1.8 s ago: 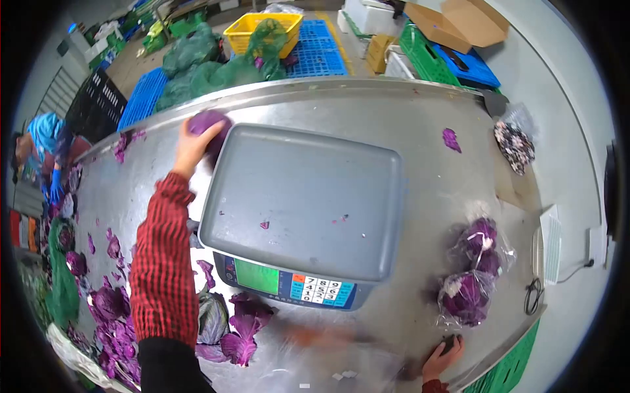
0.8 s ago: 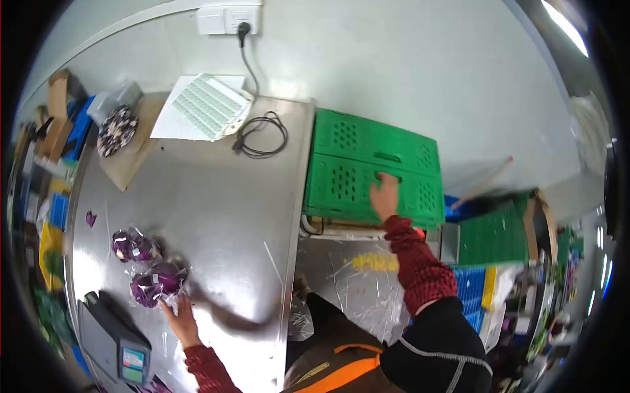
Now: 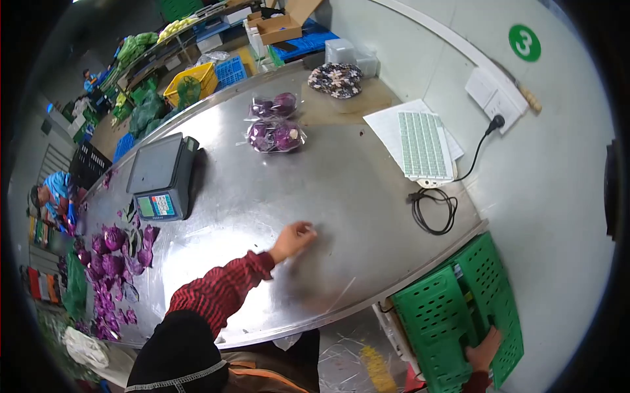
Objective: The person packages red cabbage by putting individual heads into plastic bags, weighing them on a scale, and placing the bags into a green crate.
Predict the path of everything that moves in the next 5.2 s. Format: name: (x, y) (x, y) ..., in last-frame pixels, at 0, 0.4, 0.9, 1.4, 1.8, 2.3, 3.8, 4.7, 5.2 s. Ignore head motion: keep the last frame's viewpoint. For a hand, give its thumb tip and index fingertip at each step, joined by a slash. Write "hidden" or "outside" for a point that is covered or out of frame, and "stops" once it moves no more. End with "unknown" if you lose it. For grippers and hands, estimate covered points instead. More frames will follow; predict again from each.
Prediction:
green folding crate: (458, 319) (400, 345) (268, 256) (315, 249) (332, 251) (314, 246) (244, 236) stops
red cabbage: (114, 238) (114, 238) (114, 238) (114, 238) (114, 238) (114, 238) (114, 238) (112, 277) (172, 373)
left hand: (315, 232)/(311, 224) (360, 344)/(370, 334) (263, 288)/(267, 278) (279, 270)/(282, 258) (290, 270)/(297, 270) (242, 188)/(241, 187) (120, 283)/(113, 279) (101, 283)/(109, 261) (166, 304)/(164, 296)
right hand: (471, 347)/(493, 328) (431, 364)/(463, 330) (345, 231)/(363, 209) (354, 277)/(353, 268) (331, 296)/(339, 288) (402, 321)/(419, 324) (162, 310)/(160, 296) (126, 299)/(136, 292) (167, 369)/(178, 353)

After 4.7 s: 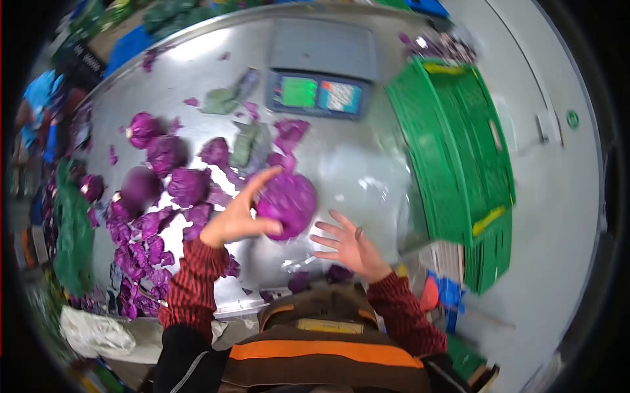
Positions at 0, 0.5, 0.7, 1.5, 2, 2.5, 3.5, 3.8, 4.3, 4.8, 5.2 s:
red cabbage: (286, 204) (389, 310) (392, 315) (352, 259) (350, 240) (312, 244) (306, 252) (300, 261) (297, 260) (293, 270) (295, 269)
clear plastic bag: hidden (359, 220) (361, 231) (358, 229) (353, 225) (309, 230) (316, 252) (305, 279) (298, 266) (304, 281) (303, 282)
left hand: (278, 224)/(277, 173) (335, 228)/(333, 217) (340, 242)/(336, 235) (343, 239)/(342, 236) (346, 258)/(346, 255) (331, 271)/(297, 247) (283, 274)/(285, 275) (283, 289)/(284, 281) (279, 292)/(280, 283) (278, 293)/(278, 273) (275, 292)/(275, 271)
right hand: (355, 233)/(332, 219) (412, 301)/(389, 281) (412, 319)/(390, 291) (369, 258)/(360, 242) (368, 237)/(356, 231) (331, 236)/(318, 234) (379, 240)/(386, 241) (309, 300)/(314, 293) (286, 308)/(287, 301) (437, 291)/(440, 283) (333, 270)/(330, 258)

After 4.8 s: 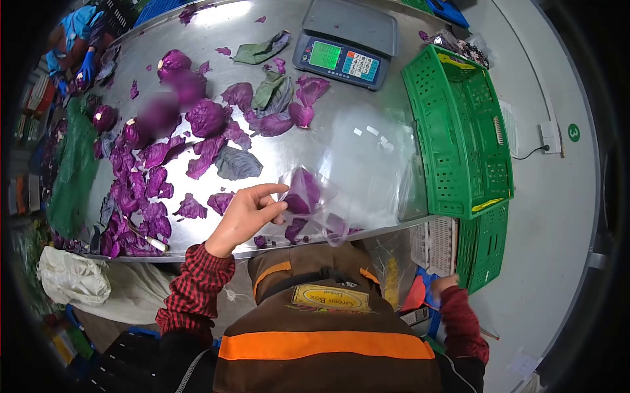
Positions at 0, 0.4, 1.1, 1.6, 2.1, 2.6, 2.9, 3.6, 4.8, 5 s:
red cabbage: (301, 192) (302, 192) (303, 189) (300, 219) (317, 191) (467, 104) (459, 92) (462, 82) (467, 90) (467, 90)
red cabbage: (190, 86) (190, 86) (190, 86) (190, 86) (190, 86) (190, 86) (190, 86) (189, 82) (367, 245) (352, 236)
clear plastic bag: (311, 201) (307, 205) (313, 188) (301, 212) (316, 190) (467, 102) (459, 92) (462, 82) (467, 90) (467, 90)
left hand: (284, 206)/(286, 190) (281, 205)/(284, 187) (290, 217)/(291, 200) (268, 213)/(267, 211) (305, 187)/(303, 173) (452, 113)/(448, 106) (404, 125)/(399, 123) (207, 81)/(172, 83) (347, 176)/(347, 172) (333, 184)/(333, 176)
right hand: (433, 268)/(436, 260) (341, 198)/(340, 183) (359, 176)/(352, 175) (319, 194)/(324, 195) (349, 178)/(336, 170) (480, 105)/(472, 101) (470, 92)/(459, 89) (479, 86)/(477, 84) (397, 245)/(376, 232) (379, 228)/(361, 218)

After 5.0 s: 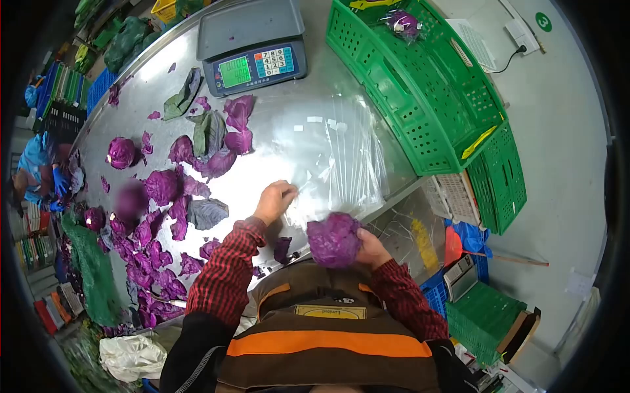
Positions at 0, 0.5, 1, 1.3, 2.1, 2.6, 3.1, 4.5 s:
red cabbage: (334, 240) (314, 201) (308, 207) (307, 197) (295, 209) (302, 229) (296, 226) (302, 224)
clear plastic bag: (320, 172) (309, 170) (304, 192) (302, 192) (291, 210) (292, 247) (281, 246) (299, 247)
left hand: (295, 195)/(293, 187) (325, 227)/(325, 222) (281, 214)/(277, 204) (270, 225)/(269, 221) (245, 217)/(244, 216) (263, 251)/(260, 239) (262, 252)/(271, 234) (242, 241)/(238, 219)
right hand: (354, 225)/(334, 220) (327, 200)/(318, 197) (336, 201)/(309, 204) (329, 201)/(308, 225) (324, 191)/(331, 186) (327, 219)/(333, 204) (271, 264)/(276, 258) (335, 245)/(338, 239)

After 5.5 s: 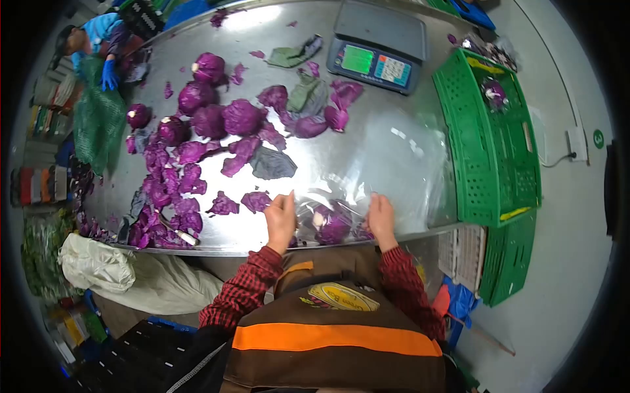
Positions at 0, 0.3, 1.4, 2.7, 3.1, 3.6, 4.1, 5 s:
red cabbage: (332, 222) (332, 226) (483, 95) (487, 90) stops
red cabbage: (209, 69) (209, 69) (209, 69) (233, 54) (384, 215) (418, 275) (381, 206) (369, 205)
clear plastic bag: (332, 214) (333, 220) (483, 95) (487, 90) stops
clear plastic bag: hidden hidden hidden hidden hidden (396, 176) (400, 177) (375, 188)
left hand: (294, 196)/(296, 209) (305, 224)/(304, 216) (420, 128)/(415, 122) (233, 48)/(227, 43) (350, 160)/(357, 151) (371, 182)/(369, 177) (378, 174)/(375, 175) (367, 207)/(361, 188)
right hand: (372, 195)/(370, 204) (358, 213)/(361, 208) (488, 97)/(485, 97) (379, 101)/(376, 98) (409, 184)/(371, 187) (442, 268)/(421, 252) (409, 206)/(391, 197) (393, 198)/(374, 200)

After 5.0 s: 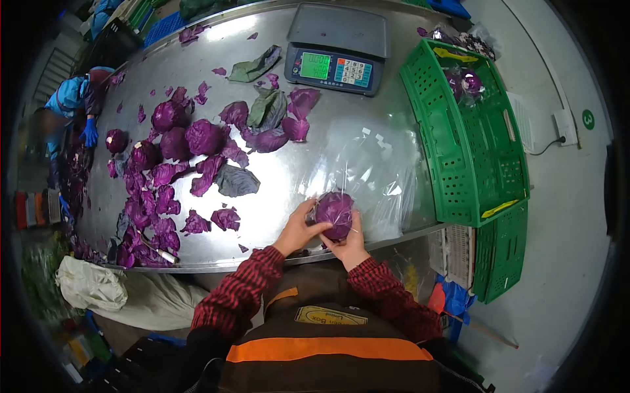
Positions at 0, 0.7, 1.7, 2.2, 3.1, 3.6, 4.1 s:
red cabbage: (334, 215) (299, 186) (276, 199) (277, 191) (291, 181) (289, 203) (301, 201)
clear plastic bag: (336, 198) (313, 190) (296, 201) (297, 206) (301, 189) (295, 204) (299, 202)
left hand: (326, 219)/(318, 200) (278, 184)/(275, 184) (271, 215)/(281, 213) (256, 210)/(266, 205) (292, 188)/(288, 171) (263, 198)/(260, 210) (285, 223)/(283, 185)
right hand: (357, 207)/(339, 209) (359, 185)/(365, 189) (274, 234)/(277, 224) (422, 295)/(424, 286) (345, 176)/(339, 176) (341, 182)/(338, 195) (319, 182)/(322, 175)

